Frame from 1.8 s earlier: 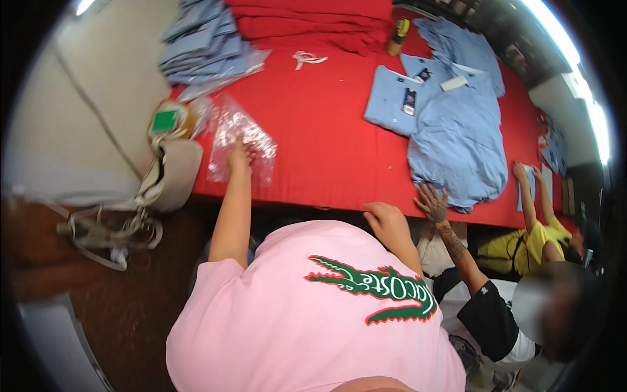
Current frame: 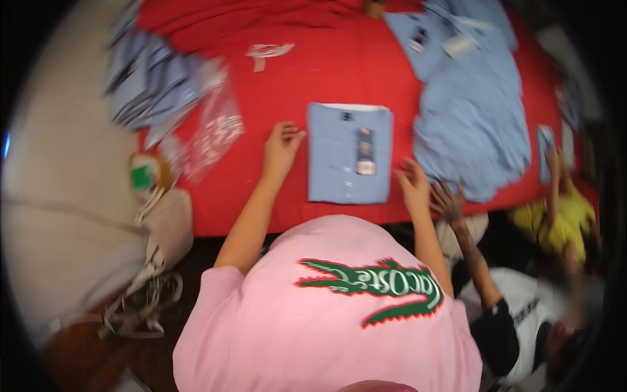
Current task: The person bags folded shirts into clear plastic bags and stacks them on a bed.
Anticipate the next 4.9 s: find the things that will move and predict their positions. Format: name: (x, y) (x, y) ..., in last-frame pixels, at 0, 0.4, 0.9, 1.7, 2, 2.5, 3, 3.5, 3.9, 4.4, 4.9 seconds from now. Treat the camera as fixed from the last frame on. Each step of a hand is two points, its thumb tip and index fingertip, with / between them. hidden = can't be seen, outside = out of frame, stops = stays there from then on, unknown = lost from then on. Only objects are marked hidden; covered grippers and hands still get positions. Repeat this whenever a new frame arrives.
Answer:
folded light blue shirt with tag: (350, 154) (344, 148) (341, 152) (341, 152) (341, 152) (341, 152) (341, 152) (341, 152) (345, 152) (339, 181) (339, 181)
clear plastic bag: (213, 132) (202, 133) (193, 129) (284, 142) (298, 156) (284, 170) (357, 235) (380, 261) (389, 265) (376, 274) (362, 258)
left hand: (302, 133)/(292, 126) (222, 144)/(209, 134) (174, 139)/(169, 137) (223, 138)/(222, 142) (247, 157)/(243, 156) (337, 177)/(338, 148) (365, 220)/(374, 204) (377, 230)/(368, 213) (323, 187)/(305, 172) (371, 284)/(375, 255) (346, 268)/(343, 259)
right hand: (397, 171)/(403, 160) (386, 161)/(386, 151) (323, 160)/(312, 139) (361, 120)/(354, 116) (381, 128)/(378, 128) (362, 170)/(353, 154) (403, 240)/(396, 228) (402, 268)/(400, 263) (400, 272)/(392, 267) (376, 272)/(373, 268) (381, 247)/(384, 245)

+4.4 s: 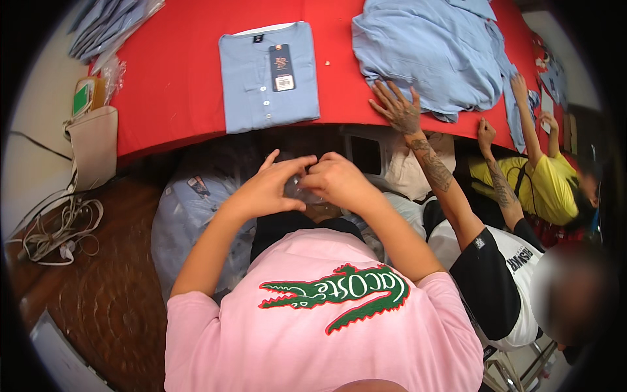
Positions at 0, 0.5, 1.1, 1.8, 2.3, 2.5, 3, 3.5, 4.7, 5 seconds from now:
clear plastic bag: (306, 190) (291, 167) (280, 156) (296, 152) (294, 148) (288, 137) (277, 118) (270, 98) (289, 123) (278, 122)
left hand: (300, 207)/(307, 166) (272, 186)/(271, 175) (266, 166)/(268, 154) (284, 157)/(279, 158) (260, 150)/(260, 151) (255, 139)/(254, 137) (228, 107)/(226, 111) (230, 63)/(228, 65) (260, 129)/(264, 127) (240, 125)/(236, 126)
right hand: (310, 193)/(306, 187) (314, 155)/(318, 152) (315, 128)/(317, 127) (305, 131)/(303, 128) (319, 130)/(315, 129) (325, 117)/(326, 113) (307, 85)/(310, 87) (315, 61)/(318, 61) (326, 84)/(323, 86) (315, 91)/(314, 93)

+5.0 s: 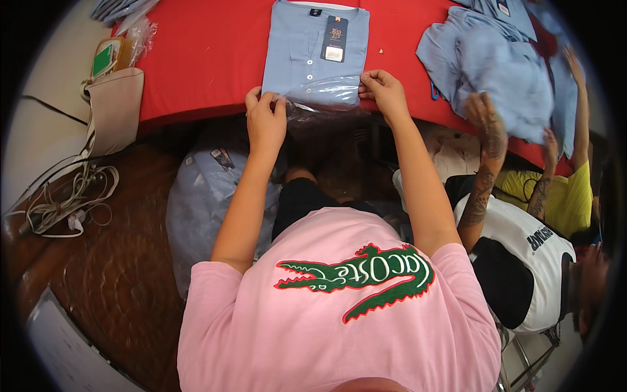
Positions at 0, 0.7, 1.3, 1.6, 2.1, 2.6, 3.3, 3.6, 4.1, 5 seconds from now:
clear plastic bag: (323, 101) (319, 123) (311, 117) (307, 110) (311, 109) (319, 100) (319, 101) (321, 100) (314, 103) (310, 100)
left hand: (284, 99)/(279, 100) (278, 124)/(277, 119) (262, 113)/(262, 110) (253, 99)/(253, 98) (257, 85)/(255, 86) (285, 70)/(284, 55) (302, 77)/(298, 75) (299, 80)/(296, 76) (296, 77)/(292, 75) (289, 63)/(288, 61)
right hand: (363, 76)/(361, 77) (368, 106)/(366, 105) (359, 90)/(360, 90) (352, 87)/(352, 87) (349, 87)/(350, 86) (358, 76)/(359, 77) outside outside (488, 81)/(487, 70) (355, 80)/(359, 74)

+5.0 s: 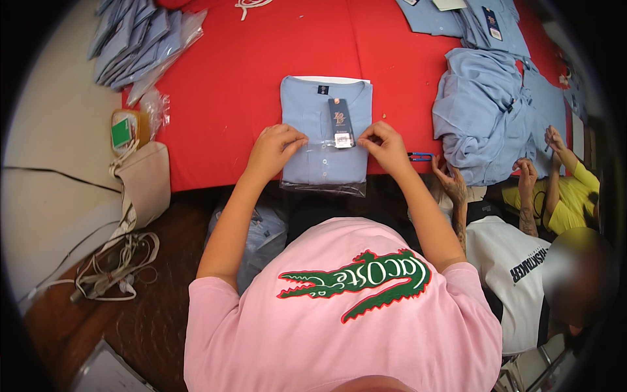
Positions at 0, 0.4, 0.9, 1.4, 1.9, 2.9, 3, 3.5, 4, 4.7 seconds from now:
folded light blue shirt with tag: (325, 130) (325, 130) (324, 131) (325, 134) (323, 134) (320, 93) (319, 59) (326, 88) stops
clear plastic bag: (324, 167) (324, 172) (327, 156) (326, 149) (322, 139) (322, 95) (322, 57) (328, 98) stops
left hand: (302, 143)/(301, 140) (306, 162)/(306, 159) (296, 140)/(299, 134) (297, 133)/(294, 132) (289, 110)/(286, 107) (261, 36)/(268, 42) (243, 19)/(251, 18) (280, 185)/(279, 179) (323, 110)/(313, 83) (321, 111)/(315, 109)
right hand: (362, 147)/(365, 140) (360, 151)/(342, 134) (367, 128)/(368, 126) (363, 126)/(364, 124) (357, 100)/(358, 99) (385, 28)/(382, 27) (414, 13)/(410, 9) (394, 171)/(392, 155) (336, 92)/(339, 64) (326, 128)/(320, 113)

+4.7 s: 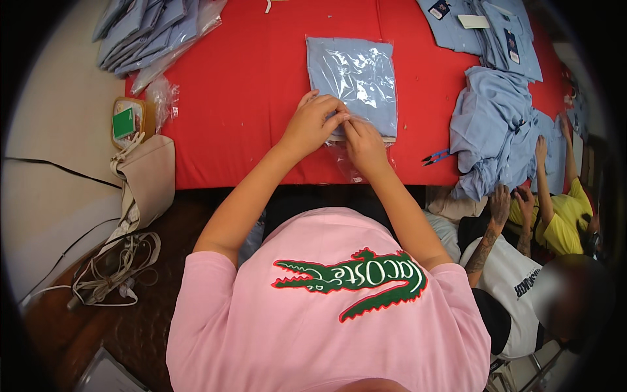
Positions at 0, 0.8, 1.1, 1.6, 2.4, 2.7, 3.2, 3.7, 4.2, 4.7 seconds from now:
folded light blue shirt with tag: (352, 90) (352, 90) (352, 90) (352, 90) (352, 90) (352, 90) (352, 90) (353, 112) (348, 106) (345, 106)
clear plastic bag: (352, 101) (351, 106) (350, 106) (349, 113) (351, 111) (354, 110) (353, 111) (353, 113) (349, 106) (345, 106)
left hand: (346, 118)/(340, 115) (335, 81)/(347, 63) (356, 155)/(368, 126) (345, 184)/(348, 152) (378, 154)/(381, 152) (378, 151)/(381, 148) (348, 176)/(352, 164) (324, 153)/(323, 155) (316, 128)/(314, 121) (357, 102)/(363, 79)
right hand: (346, 134)/(342, 119) (355, 156)/(359, 155) (415, 221)/(421, 202) (398, 190)/(397, 185) (403, 171)/(406, 163) (389, 157)/(392, 150) (404, 167)/(398, 167) (404, 136)/(398, 137) (392, 121)/(399, 118) (364, 101)/(374, 79)

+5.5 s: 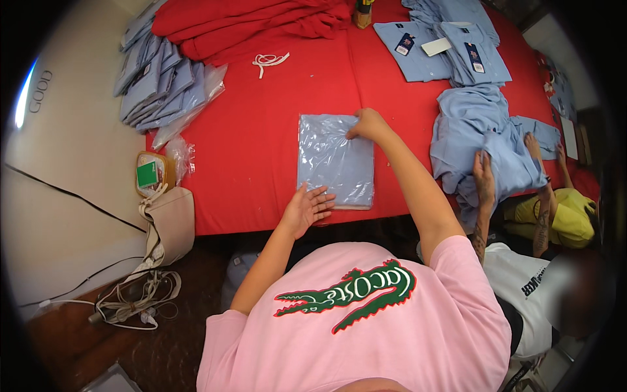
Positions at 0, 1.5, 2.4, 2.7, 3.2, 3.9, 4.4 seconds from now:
folded light blue shirt with tag: (336, 162) (119, 44) hidden hidden hidden hidden hidden
clear plastic bag: (336, 162) (119, 44) hidden hidden hidden hidden hidden
blue thread snips: hidden (363, 143) hidden hidden hidden hidden (428, 93)
crumpled light blue shirt: (480, 147) (480, 147) (373, 86) (371, 78) (519, 55) (519, 87) (519, 87)
left hand: (302, 181)/(324, 186) (110, 65)/(115, 62) (318, 146)/(324, 146) (337, 147)/(340, 148) (326, 146)/(330, 147) stops
right hand: (346, 135)/(349, 114) (366, 144)/(369, 137) (383, 123)/(415, 104) (399, 75)/(398, 72) (557, 57)/(563, 57) (498, 105)/(501, 113) (429, 98)/(423, 96)

